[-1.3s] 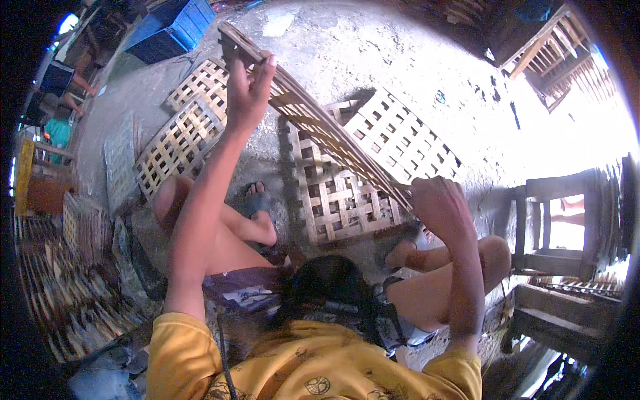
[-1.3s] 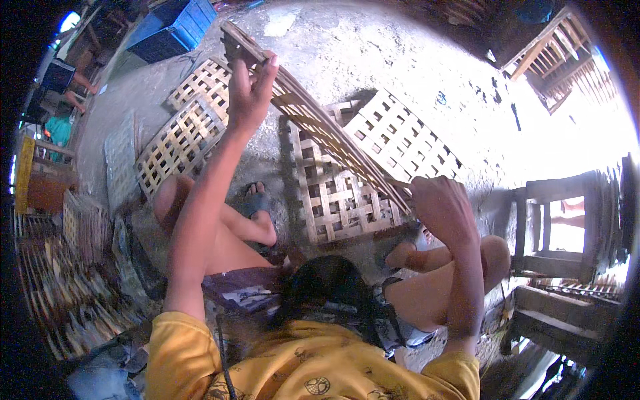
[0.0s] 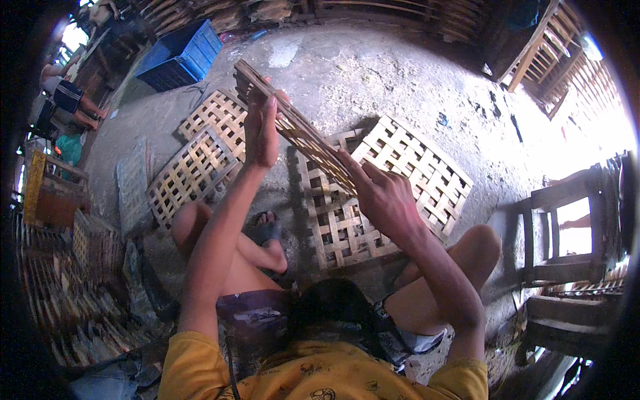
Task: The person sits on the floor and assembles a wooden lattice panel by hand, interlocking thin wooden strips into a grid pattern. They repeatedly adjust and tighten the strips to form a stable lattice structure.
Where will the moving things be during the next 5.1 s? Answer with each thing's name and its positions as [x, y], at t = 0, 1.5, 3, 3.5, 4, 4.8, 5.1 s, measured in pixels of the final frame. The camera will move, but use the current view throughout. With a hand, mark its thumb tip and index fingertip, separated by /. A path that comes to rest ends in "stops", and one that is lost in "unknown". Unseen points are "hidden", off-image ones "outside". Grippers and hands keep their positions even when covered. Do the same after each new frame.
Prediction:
woven bamboo lattice panel: [305, 140] [310, 142] [322, 150] [328, 148] [335, 145] [345, 148] [343, 150]
short thin bamboo strip: [335, 153] [352, 161] [383, 194] [373, 185] [364, 143] [364, 137] [363, 137]
left hand: [271, 97]/[268, 79] [273, 90]/[261, 75] [278, 79]/[279, 77] [293, 83]/[282, 64] [325, 101]/[313, 71] [339, 115]/[334, 86] [331, 112]/[326, 80]
right hand: [362, 187]/[345, 149] [373, 190]/[357, 156] [400, 208]/[389, 193] [402, 207]/[384, 186] [381, 182]/[373, 140] stops

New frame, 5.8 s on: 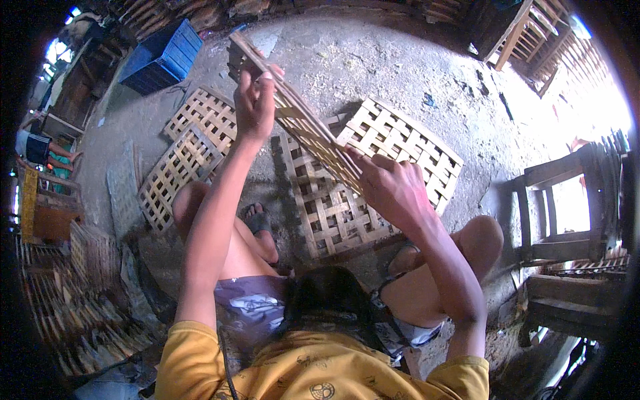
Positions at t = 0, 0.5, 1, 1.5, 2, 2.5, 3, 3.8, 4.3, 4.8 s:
woven bamboo lattice panel: [305, 128] [318, 135] [324, 138] [318, 132] [322, 138] [346, 141] [341, 147] [336, 143] [334, 145] [342, 144]
short thin bamboo strip: [342, 148] [340, 121] [336, 121] [339, 127] [364, 117] [375, 107] [363, 112] [359, 115] [366, 123] [364, 122]
left hand: [267, 73]/[267, 54] [291, 86]/[292, 61] [309, 99]/[307, 68] [296, 88]/[293, 60] [288, 84]/[284, 58] [356, 139]/[356, 109] [350, 134]/[348, 97] [350, 134]/[348, 97] [333, 117]/[332, 79] [348, 129]/[346, 92]
right hand: [369, 174]/[349, 144] [373, 161]/[350, 122] [365, 163]/[345, 122] [365, 170]/[347, 130] [390, 157]/[373, 120] [391, 155]/[386, 109] [384, 158]/[375, 115] [390, 164]/[370, 120] [386, 174]/[379, 127] [393, 170]/[377, 125]

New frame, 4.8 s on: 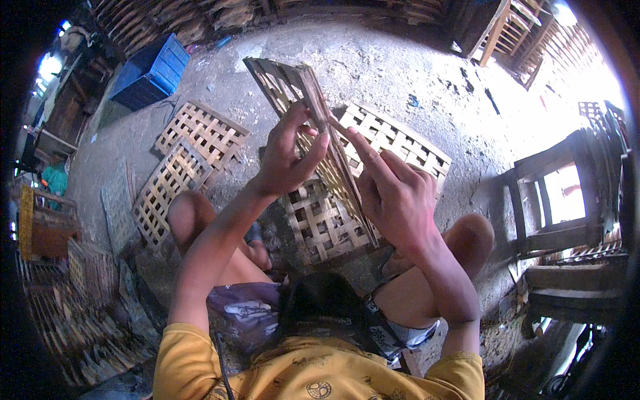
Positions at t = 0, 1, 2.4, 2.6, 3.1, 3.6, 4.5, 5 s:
woven bamboo lattice panel: [320, 150] [321, 144] [342, 136] [346, 133] [330, 126] [319, 121] [336, 135] [324, 143]
short thin bamboo strip: [341, 127] [352, 128] [420, 169] [420, 169] [394, 137] [391, 143] hidden hidden
left hand: [325, 135]/[322, 100] [346, 148]/[322, 118] [395, 194]/[383, 174] [394, 196]/[383, 174] [379, 170]/[366, 150] [362, 154]/[352, 123] [347, 133]/[342, 103] [342, 125]/[342, 116]
right hand: [372, 172]/[351, 129] [387, 169]/[363, 129] [461, 146]/[463, 102] [426, 134]/[436, 114] [413, 149]/[416, 156] [428, 148]/[424, 138] [373, 158]/[379, 146] [370, 158]/[372, 149]

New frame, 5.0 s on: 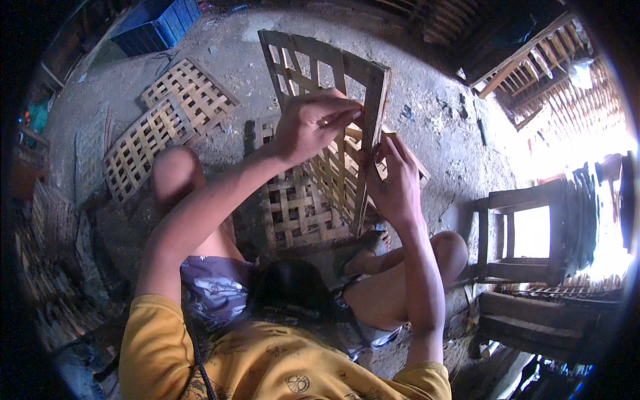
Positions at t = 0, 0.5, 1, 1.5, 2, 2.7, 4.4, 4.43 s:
woven bamboo lattice panel: [330, 130] [346, 137] [364, 129] [359, 125] [341, 126] [342, 153] [391, 183] [386, 180]
short thin bamboo strip: hidden hidden [408, 120] [440, 130] hidden hidden [466, 156] [467, 156]
left hand: [356, 117]/[358, 108] [246, 128]/[241, 115] [270, 78]/[251, 62] [272, 64]/[278, 74] [240, 83]/[254, 79] [277, 111]/[276, 131] [339, 195]/[362, 183] [338, 189]/[360, 178]
right hand: [371, 156]/[376, 148] [385, 156]/[395, 153] [431, 144]/[425, 136] [465, 156]/[457, 144] [450, 159]/[446, 142] [428, 154]/[421, 150] [460, 166]/[461, 162] [465, 166]/[465, 159]

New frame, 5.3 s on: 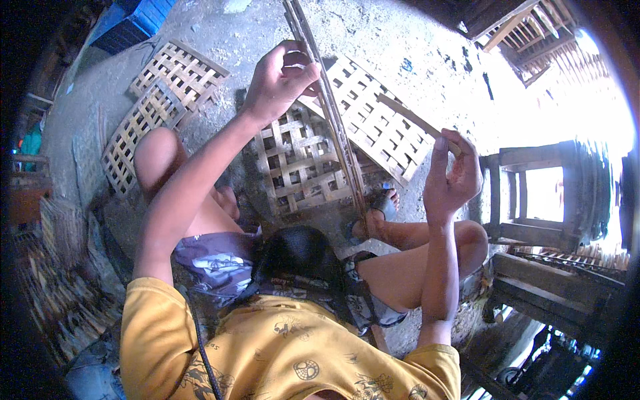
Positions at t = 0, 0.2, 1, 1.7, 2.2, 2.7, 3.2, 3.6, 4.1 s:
woven bamboo lattice panel: [328, 110] [330, 110] [328, 107] [329, 109] [336, 98] [451, 119] [485, 184] [438, 233] [433, 213]
short thin bamboo strip: [415, 120] [392, 130] [360, 119] [352, 115] [384, 120] [523, 137] hidden hidden hidden
left hand: [318, 66]/[313, 52] [320, 64]/[314, 52] [321, 61]/[312, 51] [307, 58]/[304, 49] [333, 66]/[323, 44] [355, 94]/[345, 42] [346, 96]/[345, 62] [303, 106]/[304, 96] [315, 131]/[311, 119]
right hand: [440, 141]/[444, 133] [422, 141]/[421, 132] [387, 136]/[385, 127] [371, 140]/[376, 132] [378, 142]/[376, 136] [512, 142]/[516, 138] [509, 201]/[510, 209] [461, 262]/[462, 266] [434, 231]/[442, 235]

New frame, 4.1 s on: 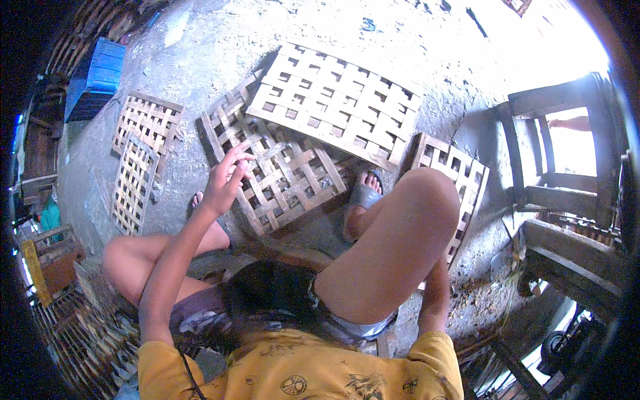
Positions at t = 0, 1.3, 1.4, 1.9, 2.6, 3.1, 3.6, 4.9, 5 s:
woven bamboo lattice panel: [335, 103] [334, 90] [333, 113] [316, 105] [249, 108] [189, 102] [220, 84] [251, 97] [247, 98]
short thin bamboo strip: hidden hidden hidden hidden [360, 105] [296, 121] [297, 66] [252, 160] [239, 129]
left hand: [243, 163]/[244, 145] [194, 113]/[201, 91] [189, 114]/[193, 93] [182, 134]/[184, 111] [129, 121]/[166, 116] [87, 155]/[105, 120] [114, 145]/[124, 139] [142, 149]/[162, 103] [138, 154]/[157, 102]
right hand: [444, 210]/[455, 212] [428, 79]/[428, 81] [413, 93]/[415, 92] [427, 107]/[423, 106] [376, 143]/[365, 140] [325, 177]/[296, 155] [313, 110]/[293, 96] [289, 165]/[253, 156] [289, 152]/[242, 137]

